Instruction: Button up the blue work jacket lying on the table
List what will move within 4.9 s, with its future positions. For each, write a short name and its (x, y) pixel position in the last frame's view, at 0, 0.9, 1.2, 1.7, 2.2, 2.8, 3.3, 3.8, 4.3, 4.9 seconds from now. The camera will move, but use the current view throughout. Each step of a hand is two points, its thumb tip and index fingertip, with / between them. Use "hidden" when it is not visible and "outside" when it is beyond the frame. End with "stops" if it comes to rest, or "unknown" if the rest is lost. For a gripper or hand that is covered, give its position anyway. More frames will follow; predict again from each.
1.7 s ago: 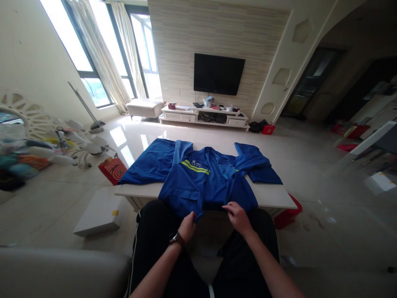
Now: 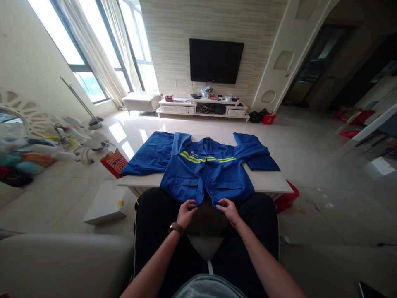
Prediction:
left hand: (199, 208)/(197, 203) (207, 204)/(205, 202) (209, 206)/(207, 202) (207, 207)/(206, 204) (208, 208)/(209, 204) (205, 213)/(206, 213) unknown
right hand: (215, 206)/(219, 204) (210, 206)/(211, 206) (209, 207)/(208, 207) (210, 207)/(208, 206) (211, 207)/(209, 207) (217, 201)/(217, 202) (260, 183)/(262, 186) (225, 205)/(226, 205) (208, 209)/(206, 210) (211, 211)/(210, 211)

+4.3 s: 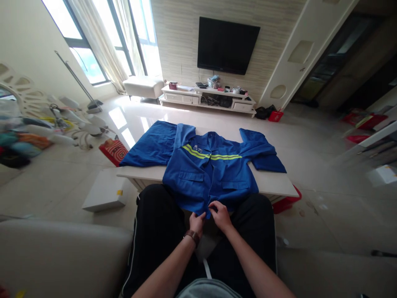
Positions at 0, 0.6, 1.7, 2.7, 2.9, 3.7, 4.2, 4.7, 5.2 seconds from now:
left hand: (207, 211)/(202, 210) (211, 211)/(207, 210) (213, 211)/(209, 211) stops
right hand: (210, 209)/(208, 209) (214, 211)/(212, 211) (216, 209)/(214, 209) (215, 209)/(217, 209) (217, 215)/(215, 212) (218, 212)/(213, 208) stops

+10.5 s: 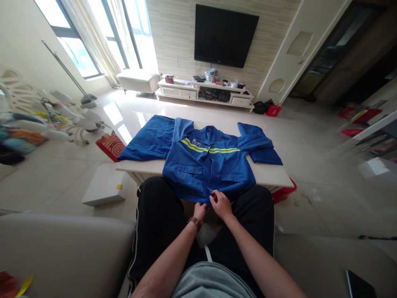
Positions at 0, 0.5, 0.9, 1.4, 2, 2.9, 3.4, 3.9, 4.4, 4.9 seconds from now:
right hand: (211, 196)/(211, 195) (220, 186)/(220, 188) (225, 185)/(226, 190) (220, 184)/(221, 189) (221, 188)/(217, 187) (214, 187)/(216, 187) (215, 187)/(215, 188) (213, 186)/(213, 186) stops

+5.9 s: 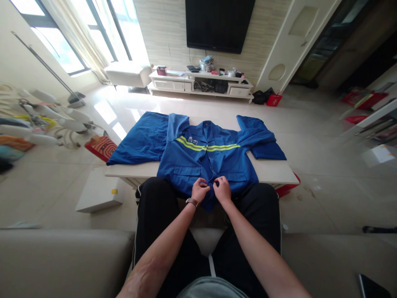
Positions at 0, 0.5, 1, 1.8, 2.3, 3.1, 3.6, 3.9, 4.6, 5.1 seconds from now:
left hand: (211, 188)/(206, 183) (210, 187)/(209, 186) (207, 190)/(207, 189) (204, 171)/(207, 169) (202, 168)/(204, 169) (205, 166)/(213, 166) (207, 170)/(208, 170) stops
right hand: (215, 183)/(213, 182) (220, 176)/(215, 174) (218, 175)/(215, 174) (217, 172)/(215, 174) (214, 169)/(211, 170) (217, 169)/(214, 170) (214, 167)/(212, 168) stops

